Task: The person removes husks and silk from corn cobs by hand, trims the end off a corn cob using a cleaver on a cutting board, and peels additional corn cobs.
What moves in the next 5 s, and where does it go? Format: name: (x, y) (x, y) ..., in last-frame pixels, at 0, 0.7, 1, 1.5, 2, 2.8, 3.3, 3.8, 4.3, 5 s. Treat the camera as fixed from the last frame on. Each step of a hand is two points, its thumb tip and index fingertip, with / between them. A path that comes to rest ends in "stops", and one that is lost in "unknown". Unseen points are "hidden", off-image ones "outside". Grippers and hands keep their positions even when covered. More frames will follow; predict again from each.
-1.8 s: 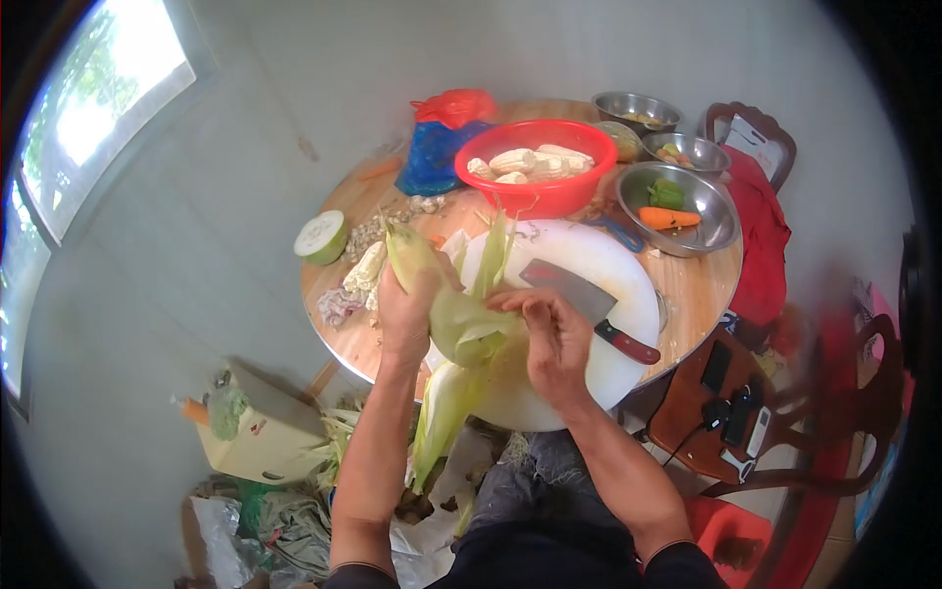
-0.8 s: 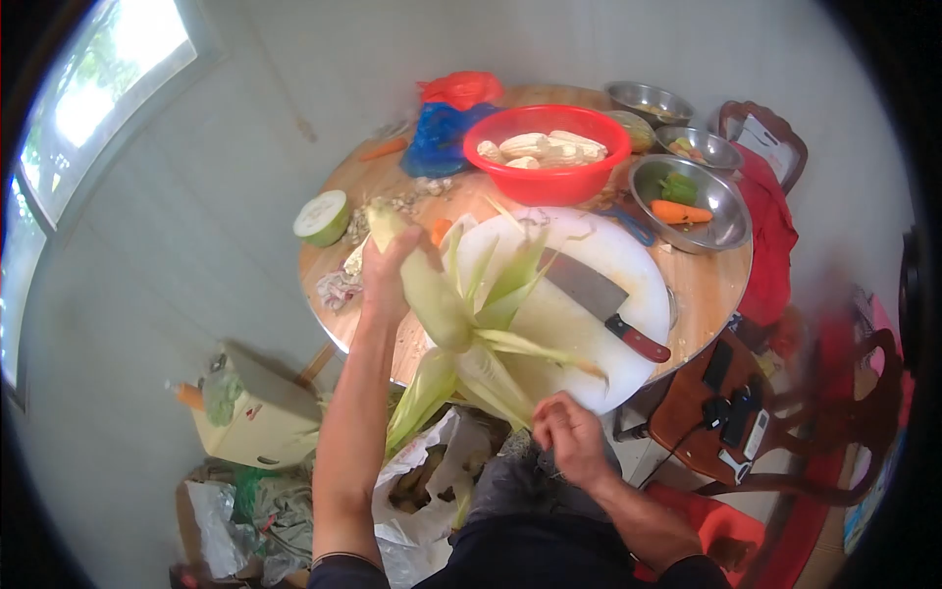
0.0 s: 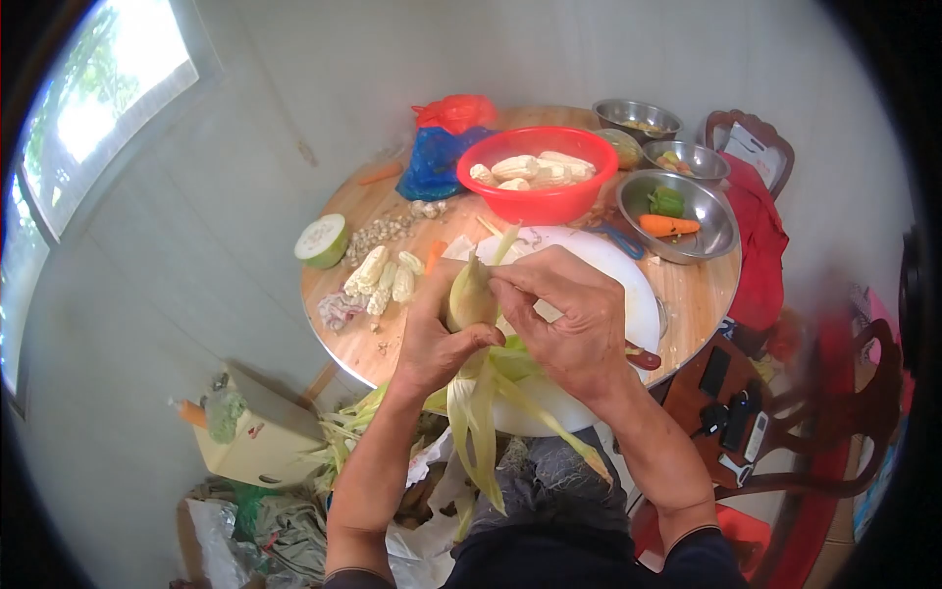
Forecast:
corn cob with green husk: (471, 299) (487, 300) (493, 300) (464, 295) (421, 325) (365, 350) (363, 306) stops
cleaver with red handle: (640, 356) (640, 356) (640, 356) (640, 356) (640, 356) (640, 356) (575, 251) (581, 226) (600, 239) (596, 239)
small bag of garlic: (341, 309) (341, 309) (341, 309) (341, 309) (341, 309) (341, 309) (332, 305) (327, 303) (323, 302) (319, 262)
left hand: (512, 337)/(479, 275) (536, 336)/(498, 279) (539, 335)/(499, 280) (485, 310)/(462, 270) (366, 273)/(384, 265) (311, 301)/(336, 302) (330, 250)/(337, 259) (337, 246)/(351, 253) (326, 289)/(316, 293) (308, 253)/(303, 251)
right hand: (501, 294)/(498, 266) (522, 290)/(525, 279) (527, 287)/(536, 282) (536, 283)/(516, 288) (540, 412)/(537, 415) (510, 443)/(503, 437) (617, 347)/(627, 326) (630, 313)/(636, 304) (657, 313)/(659, 311) (649, 310)/(654, 308)

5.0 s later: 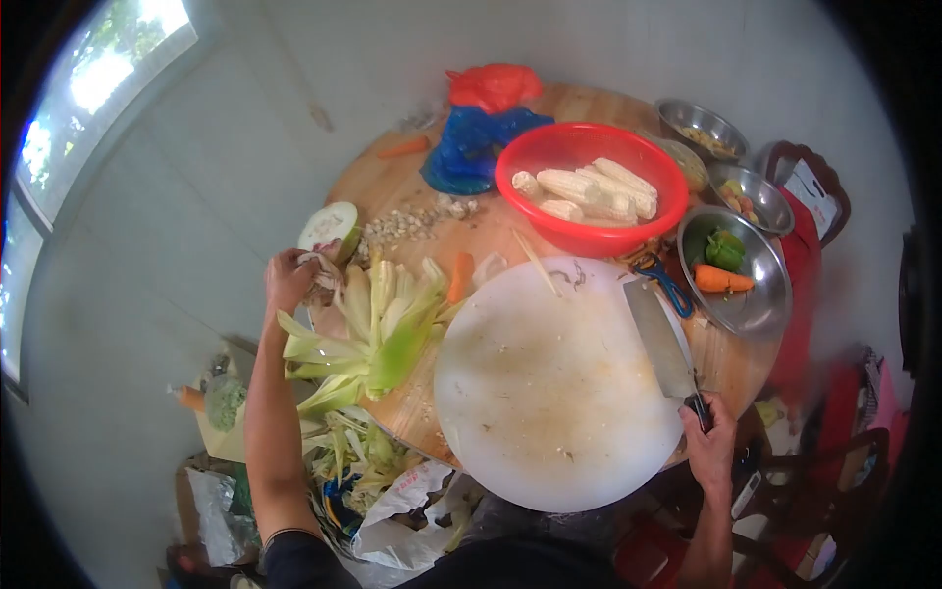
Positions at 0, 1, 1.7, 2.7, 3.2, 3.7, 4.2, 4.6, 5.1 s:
cleaver with red handle: (661, 348) (641, 360) stops
red colander of peeled corn: (592, 188) (592, 188) (592, 188) (592, 188) (594, 188) (589, 189) (615, 165) (777, 358) (819, 484)
peeled carrot: (459, 275) (467, 266) (744, 436) (706, 255) (614, 166) (602, 166) (671, 205) (775, 288) (840, 427)
small bag of garlic: (322, 275) (372, 283) stops
left hand: (310, 262)/(305, 256) (469, 270)/(457, 271) (732, 451)/(751, 397) (714, 264)/(703, 253) (556, 159)/(519, 142) (526, 183)/(524, 179) (536, 173)/(530, 145) (725, 427)/(713, 327) (781, 539)/(800, 455)
right hand: (688, 411)/(692, 408) (671, 405)/(681, 395) (671, 416)/(679, 405) (689, 433)/(689, 426) (702, 281)/(696, 276) (663, 201)/(665, 201) (723, 206)/(725, 192) (843, 498)/(844, 463) unknown

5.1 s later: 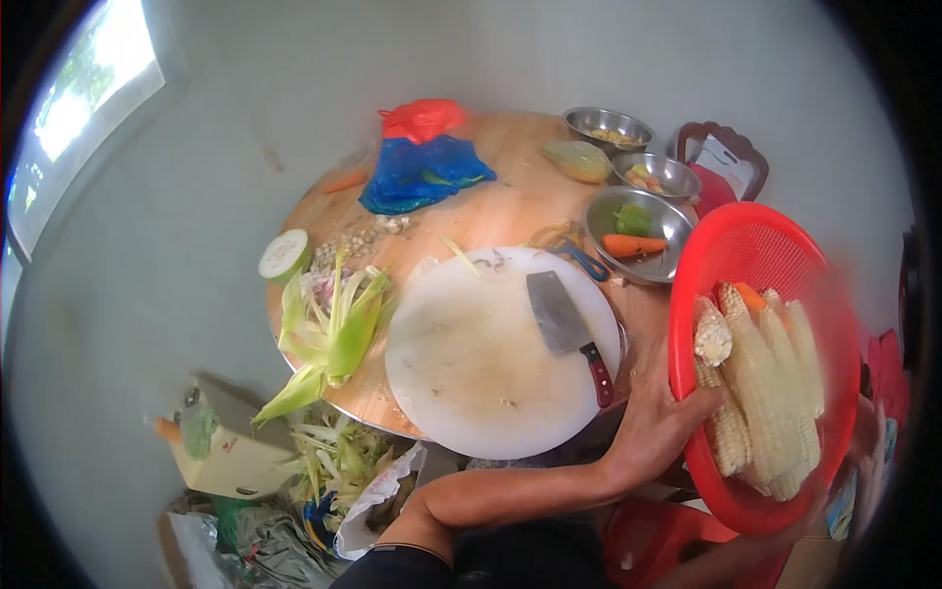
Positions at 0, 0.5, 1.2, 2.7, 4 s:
corn cob with green husk: (333, 331) (333, 331) (333, 331) (341, 329) (282, 390)
red colander of peeled corn: (762, 368) (824, 391) hidden hidden hidden
small bag of garlic: (321, 287) (321, 287) (321, 287) (321, 287) (350, 317)
left hand: (719, 392)/(702, 319) (789, 455)/(784, 326) (725, 480)/(752, 411) (328, 327)/(325, 332) (265, 384)/(273, 380)
right hand: (817, 505)/(821, 483) (764, 568)/(785, 526) (746, 545)/(752, 544) (399, 400)/(399, 393) (356, 367)/(342, 359)

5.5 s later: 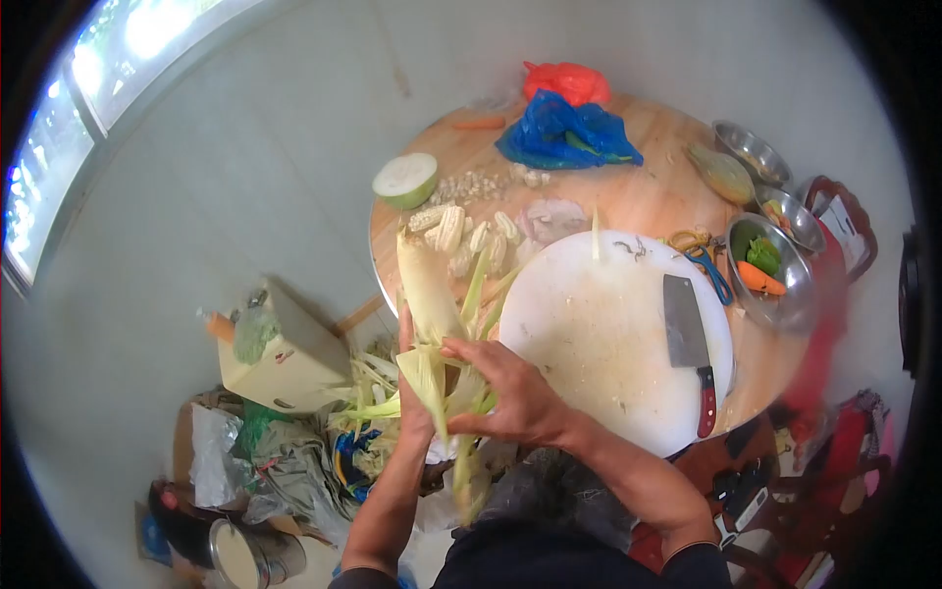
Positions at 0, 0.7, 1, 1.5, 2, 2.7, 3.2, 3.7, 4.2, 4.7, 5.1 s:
corn cob with green husk: (431, 302) (545, 282) (549, 293) (588, 291) (630, 288) (627, 292) (634, 298) (634, 297) (657, 304) (631, 302) (601, 297)
left hand: (446, 350)/(404, 313) (523, 275)/(547, 239) (526, 239)/(540, 229) (587, 292)/(586, 239) (629, 307)/(622, 252) (621, 295)/(620, 245) (624, 300)/(625, 254) (625, 298)/(625, 253) (653, 319)/(657, 271) (607, 291)/(612, 242) (619, 312)/(604, 244)
right hand: (449, 419)/(453, 337) (562, 345)/(559, 332) (566, 418)/(562, 411) (603, 400)/(605, 358) (661, 303)/(672, 287) (657, 277)/(658, 254) (675, 269)/(670, 255) (674, 272)/(666, 259) (698, 295)/(694, 287) (678, 294)/(657, 288) (637, 282)/(633, 267)

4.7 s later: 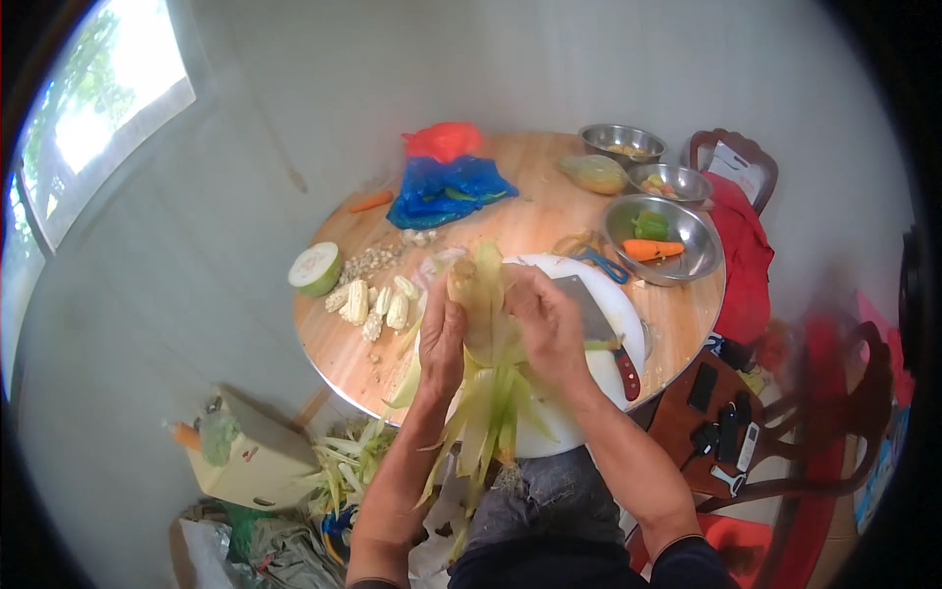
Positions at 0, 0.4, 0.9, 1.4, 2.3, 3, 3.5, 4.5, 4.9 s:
corn cob with green husk: (478, 302) (456, 307) (437, 310) (409, 333) (296, 376) (276, 350) (362, 329) (427, 339) (427, 340)
left hand: (453, 299)/(455, 263) (470, 313)/(450, 267) (441, 289)/(428, 268) (388, 266)/(391, 272) (288, 323)/(277, 323) (257, 292)/(247, 298) (355, 274)/(341, 264) (451, 352)/(424, 294) (442, 352)/(433, 298)
right hand: (509, 280)/(497, 283) (478, 285)/(477, 276) (490, 285)/(483, 277) (515, 349)/(507, 368) (487, 432)/(481, 427) (429, 430)/(430, 422) (450, 427)/(438, 408) (441, 327)/(447, 312) (427, 323)/(430, 304)

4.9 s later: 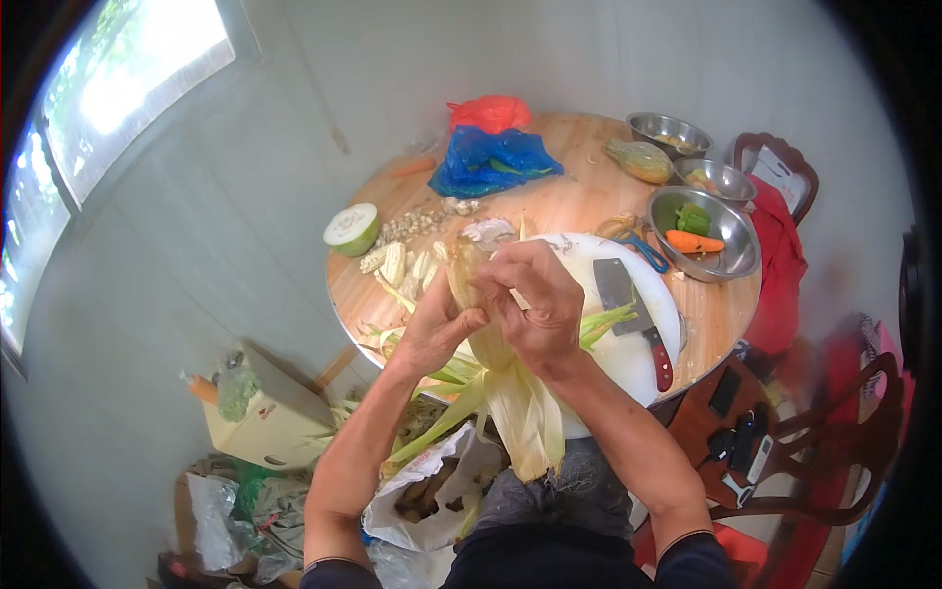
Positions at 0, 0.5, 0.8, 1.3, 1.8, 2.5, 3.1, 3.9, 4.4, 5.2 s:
corn cob with green husk: (475, 302) (465, 302) (465, 298) (469, 308) (475, 306) (473, 306) (439, 293) (431, 305) (460, 316) (465, 319)
left hand: (490, 316)/(482, 262) (452, 299)/(457, 258) (452, 292)/(463, 257) (439, 280)/(451, 253) (465, 301)/(464, 261) (449, 284)/(446, 260) (404, 249)/(423, 242) (420, 263)/(424, 256) (470, 325)/(462, 253) (479, 325)/(469, 272)
right hand: (478, 284)/(484, 263) (485, 302)/(489, 279) (473, 292)/(475, 278) (469, 268)/(473, 250) (486, 255)/(481, 241) (500, 262)/(486, 256) (530, 365)/(524, 375) (473, 432)/(471, 430) (471, 298)/(475, 263) (515, 289)/(522, 283)

